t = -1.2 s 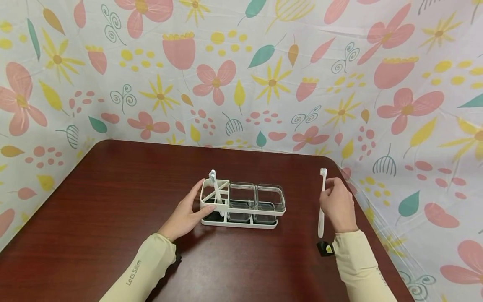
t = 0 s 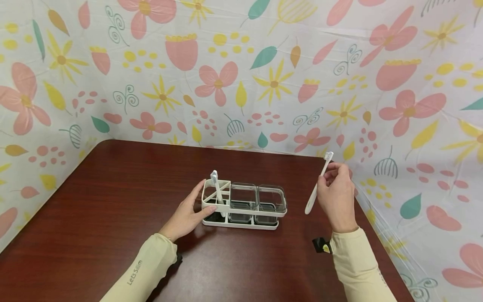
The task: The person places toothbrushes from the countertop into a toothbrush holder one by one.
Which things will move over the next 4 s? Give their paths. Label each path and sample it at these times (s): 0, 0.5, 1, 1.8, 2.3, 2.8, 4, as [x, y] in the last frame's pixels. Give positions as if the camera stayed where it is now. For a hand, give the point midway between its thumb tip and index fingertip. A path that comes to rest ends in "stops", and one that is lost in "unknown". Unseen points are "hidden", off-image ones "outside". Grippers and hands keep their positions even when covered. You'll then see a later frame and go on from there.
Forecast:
white toothbrush: [318, 183] [317, 180] [314, 177] [297, 169] [281, 167] [268, 169] [238, 181]
right hand: [334, 172] [333, 169] [332, 168] [313, 163] [298, 163] [283, 165] [251, 174]

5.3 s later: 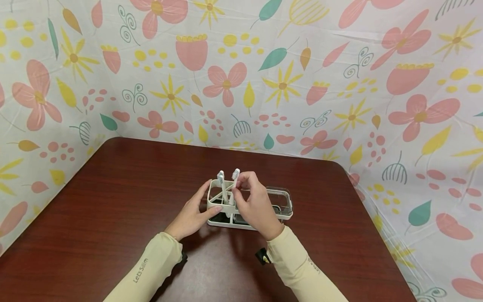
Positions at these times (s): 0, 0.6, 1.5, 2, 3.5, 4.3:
white toothbrush: [232, 191] [230, 194] [229, 200] stops
right hand: [242, 185] [240, 189] [237, 193] stops

